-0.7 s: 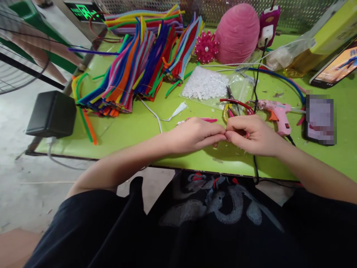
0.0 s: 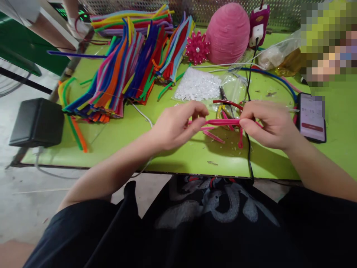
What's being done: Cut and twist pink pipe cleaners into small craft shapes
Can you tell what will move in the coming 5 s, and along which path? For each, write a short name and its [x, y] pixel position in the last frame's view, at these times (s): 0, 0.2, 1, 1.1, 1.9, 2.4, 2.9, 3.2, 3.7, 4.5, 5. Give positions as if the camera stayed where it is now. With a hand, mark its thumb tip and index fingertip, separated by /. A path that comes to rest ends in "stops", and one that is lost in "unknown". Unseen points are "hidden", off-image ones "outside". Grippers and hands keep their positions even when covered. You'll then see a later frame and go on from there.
folded dark pink pipe cleaner: [222, 122] [221, 126] [222, 128] [222, 129] [219, 127] [214, 130] [216, 135] [215, 135] [210, 122] [213, 128] [199, 100]
left hand: [209, 121]/[206, 120] [211, 135]/[210, 126] [211, 132]/[206, 136] [214, 133]/[206, 140] [216, 127]/[213, 141] [213, 133]/[216, 132] [218, 135]/[211, 138] [216, 132]/[205, 138] [204, 112]/[200, 118] [212, 129]/[207, 133] [195, 99]/[191, 105]
right hand: [241, 121]/[248, 131] [233, 121]/[241, 133] [236, 126]/[241, 138] [237, 128]/[240, 138] [226, 132]/[221, 138] [220, 132]/[215, 131] [221, 136]/[226, 145] [218, 136]/[223, 144] [220, 130]/[227, 137] [217, 132]/[226, 139] [218, 130]/[228, 134]

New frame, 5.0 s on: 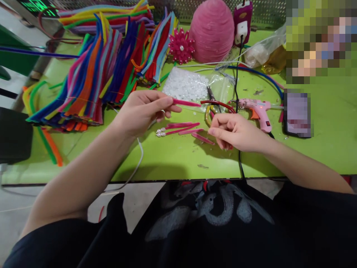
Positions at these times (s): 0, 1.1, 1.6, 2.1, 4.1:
folded dark pink pipe cleaner: [184, 103] [183, 115] stops
left hand: [180, 102]/[176, 109] [180, 101]/[181, 112] [178, 116]/[181, 114] [179, 115]/[180, 115] [178, 115]/[178, 115]

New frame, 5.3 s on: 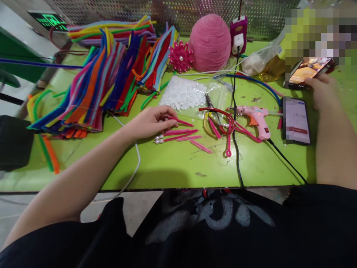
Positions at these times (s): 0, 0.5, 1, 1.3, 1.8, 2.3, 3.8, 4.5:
folded dark pink pipe cleaner: [182, 121] [181, 121] [192, 129] [193, 127] [192, 126] [192, 128] [189, 130] [188, 132]
left hand: [177, 124]/[175, 122] [178, 124]/[173, 121] [192, 131]/[186, 127] [195, 127]/[191, 124] [197, 133]/[191, 133] [198, 135]/[191, 133] [193, 135]/[186, 131] [191, 131]/[185, 130]
right hand: [304, 73]/[305, 75] [305, 80]/[303, 79] [267, 60]/[271, 60] [198, 129]/[200, 131] [191, 137]/[198, 137] [189, 143]/[197, 140] [189, 138]/[199, 139] [188, 141]/[200, 144]

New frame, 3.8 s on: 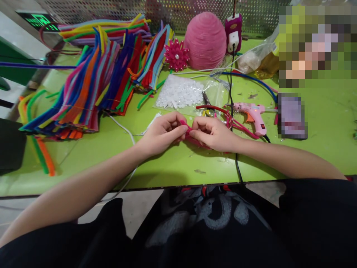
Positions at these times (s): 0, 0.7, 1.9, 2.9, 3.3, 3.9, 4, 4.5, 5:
folded dark pink pipe cleaner: [186, 127] [186, 130] [188, 132] [190, 133] stops
right hand: [187, 135]/[197, 136] [186, 139]/[198, 141] [188, 140]/[195, 144] [189, 141]/[194, 145] [189, 142]/[194, 145] [189, 142]/[193, 144] [189, 142]/[193, 145] [189, 142]/[194, 146] [189, 142]/[191, 145]

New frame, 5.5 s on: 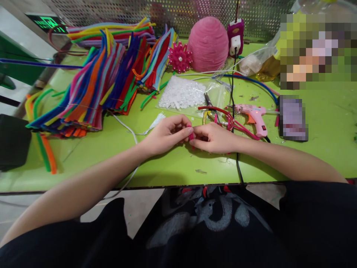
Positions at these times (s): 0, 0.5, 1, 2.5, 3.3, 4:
folded dark pink pipe cleaner: [191, 135] [191, 135] [189, 130] [177, 113] [183, 117] [181, 113]
short light pink pipe cleaner piece: hidden hidden hidden [186, 138] [191, 114] [188, 114]
left hand: [195, 132]/[189, 133] [196, 133]/[189, 132] [192, 126]/[182, 130] [178, 109]/[180, 118] [182, 115]/[184, 121] [188, 119]/[185, 128]
right hand: [189, 142]/[191, 145] [190, 142]/[192, 146] [188, 135]/[200, 139] [197, 131]/[196, 128] [193, 127]/[197, 125] [187, 127]/[196, 124]

